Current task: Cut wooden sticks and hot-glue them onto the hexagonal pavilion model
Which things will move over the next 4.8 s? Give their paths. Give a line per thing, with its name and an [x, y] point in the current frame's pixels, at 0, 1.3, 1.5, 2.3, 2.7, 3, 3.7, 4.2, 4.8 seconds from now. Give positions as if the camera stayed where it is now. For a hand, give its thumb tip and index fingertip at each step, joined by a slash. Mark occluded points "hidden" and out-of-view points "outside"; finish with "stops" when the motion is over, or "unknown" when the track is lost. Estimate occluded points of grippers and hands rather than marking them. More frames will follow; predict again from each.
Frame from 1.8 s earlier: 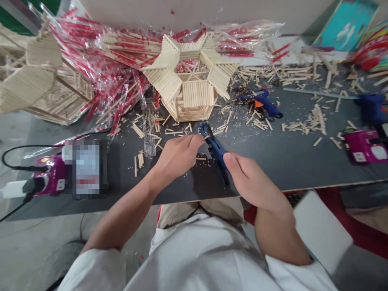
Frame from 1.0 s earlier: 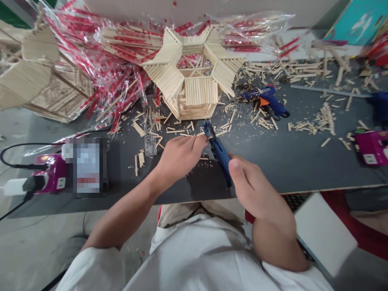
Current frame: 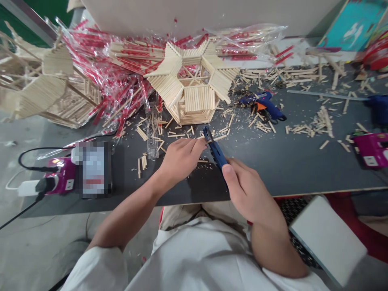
blue pipe cutter: [216, 153] [216, 152] [217, 150] [228, 167] [226, 164] stops
short wooden stick piece: hidden hidden hidden hidden hidden hidden [225, 108] [203, 136] [201, 132]
left hand: [204, 147]/[203, 148] [200, 143]/[200, 145] [196, 141]/[199, 140] [195, 144]/[204, 138] [198, 145]/[204, 141] [198, 147]/[204, 144] [200, 147]/[203, 145] [207, 146]/[203, 130] [200, 142]/[203, 124]
right hand: [223, 163]/[211, 155] [213, 162]/[216, 170] [214, 161]/[218, 169] [222, 162]/[227, 148] [230, 104]/[225, 98] [230, 105]/[226, 98] [226, 115]/[224, 109] [204, 143]/[201, 128] [201, 138]/[200, 129]

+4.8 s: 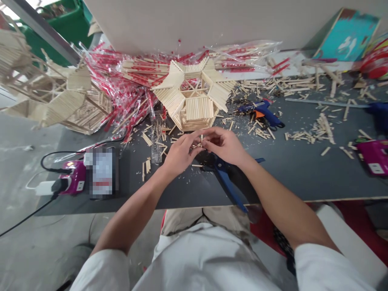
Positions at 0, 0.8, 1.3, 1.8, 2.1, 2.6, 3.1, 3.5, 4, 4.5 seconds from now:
blue glue gun with orange trigger: [263, 111] [262, 110] [282, 93] [298, 40] [266, 52] [244, 73] [243, 73] [244, 72] stops
short wooden stick piece: [202, 139] [204, 137] [197, 84] [185, 90] [163, 80] [193, 96] [194, 102] stops
left hand: [201, 148]/[203, 132] [203, 142]/[207, 131] [210, 91]/[201, 69] [191, 97]/[185, 81] [173, 91]/[164, 71] [199, 109]/[197, 90] [200, 111]/[198, 96] stops
right hand: [201, 145]/[200, 136] [265, 121]/[266, 109] [268, 113]/[278, 103] [260, 78]/[286, 63] [257, 85]/[273, 67] [246, 93]/[247, 83] [244, 95]/[250, 84] [245, 94]/[251, 85] [244, 95]/[251, 84] [246, 92]/[249, 81]

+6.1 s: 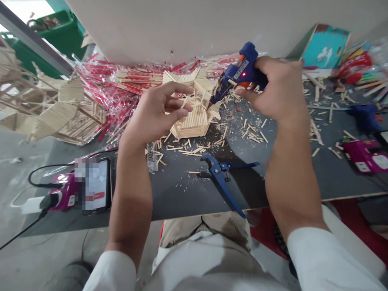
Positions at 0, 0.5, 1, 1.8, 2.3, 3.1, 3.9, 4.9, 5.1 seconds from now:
blue glue gun with orange trigger: [241, 71] [264, 59] [256, 115] hidden hidden hidden hidden hidden hidden
short wooden stick piece: [184, 102] [187, 106] [197, 109] [212, 114] [210, 110] hidden hidden hidden hidden
left hand: [191, 114]/[193, 94] [196, 121]/[194, 101] [209, 123]/[205, 109] [215, 124]/[213, 112] [211, 125]/[213, 112] [210, 124]/[209, 113] stops
right hand: [234, 91]/[240, 76] [246, 84]/[256, 62] [248, 115]/[260, 113] [223, 104]/[221, 102] [204, 114]/[205, 109] [204, 113]/[207, 106] [206, 113]/[207, 106] [202, 114]/[207, 111] [200, 115]/[206, 112]

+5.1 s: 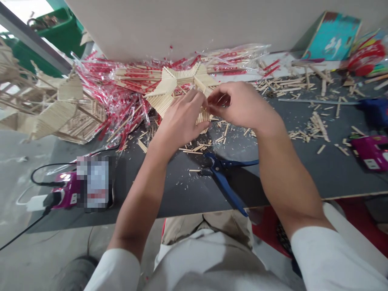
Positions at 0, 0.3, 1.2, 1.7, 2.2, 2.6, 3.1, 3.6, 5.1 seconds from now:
left hand: [209, 122]/[210, 110] [210, 121]/[209, 107] [208, 122]/[209, 106] [203, 124]/[210, 103] [202, 123]/[199, 102] [200, 125]/[198, 102] [200, 124]/[198, 103] [200, 124]/[199, 103] [191, 155]/[192, 155]
right hand: [200, 111]/[206, 108] [210, 107]/[208, 105] [204, 107]/[206, 106] [202, 112]/[206, 106] [206, 109]/[208, 105] [207, 108]/[209, 107] [204, 108]/[208, 107] [204, 105]/[209, 104] [242, 173]/[228, 166]

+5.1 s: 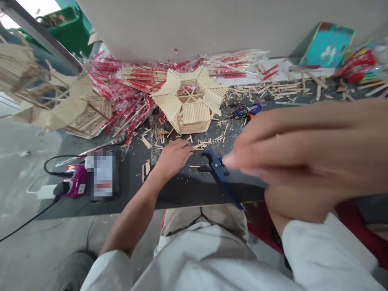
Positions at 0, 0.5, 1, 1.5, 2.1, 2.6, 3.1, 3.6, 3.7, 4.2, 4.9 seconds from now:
thin wooden stick: [196, 150] [196, 151] [217, 141] [212, 118] [210, 116] [212, 116] [213, 114] [212, 114] [211, 114] stops
left hand: [192, 152]/[193, 152] [188, 151]/[191, 152] [212, 143]/[216, 146] [216, 122]/[220, 126] [214, 121]/[218, 126] [216, 120]/[219, 126] [212, 123]/[216, 121] stops
right hand: [234, 157]/[223, 151] [233, 114]/[223, 108] [227, 107]/[219, 106] [214, 104]/[208, 106] [208, 106]/[206, 108] [212, 107]/[208, 106] [208, 107]/[207, 106] [208, 104]/[209, 105] [208, 106]/[209, 105] [207, 109]/[207, 108] [215, 105]/[208, 107]

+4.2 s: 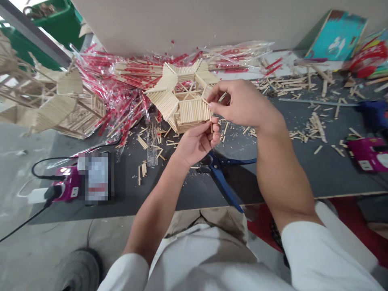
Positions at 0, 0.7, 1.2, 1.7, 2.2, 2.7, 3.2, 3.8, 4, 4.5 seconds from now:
thin wooden stick: [210, 115] [210, 116] [210, 115] [220, 135] [201, 146] [203, 147] [203, 145] [205, 145] stops
left hand: [212, 122]/[216, 121] [211, 121]/[215, 119] [211, 120]/[213, 121] [219, 139]/[220, 146] [202, 148]/[204, 156] [202, 146]/[205, 155] [203, 145]/[206, 154] [206, 146]/[206, 153] [205, 146]/[207, 155] [202, 147]/[204, 151]
right hand: [206, 107]/[206, 106] [214, 102]/[206, 105] [210, 103]/[207, 104] [230, 115]/[228, 117] [201, 143]/[204, 146] [203, 140]/[206, 143] [204, 142]/[206, 144] [207, 141]/[209, 144] stops

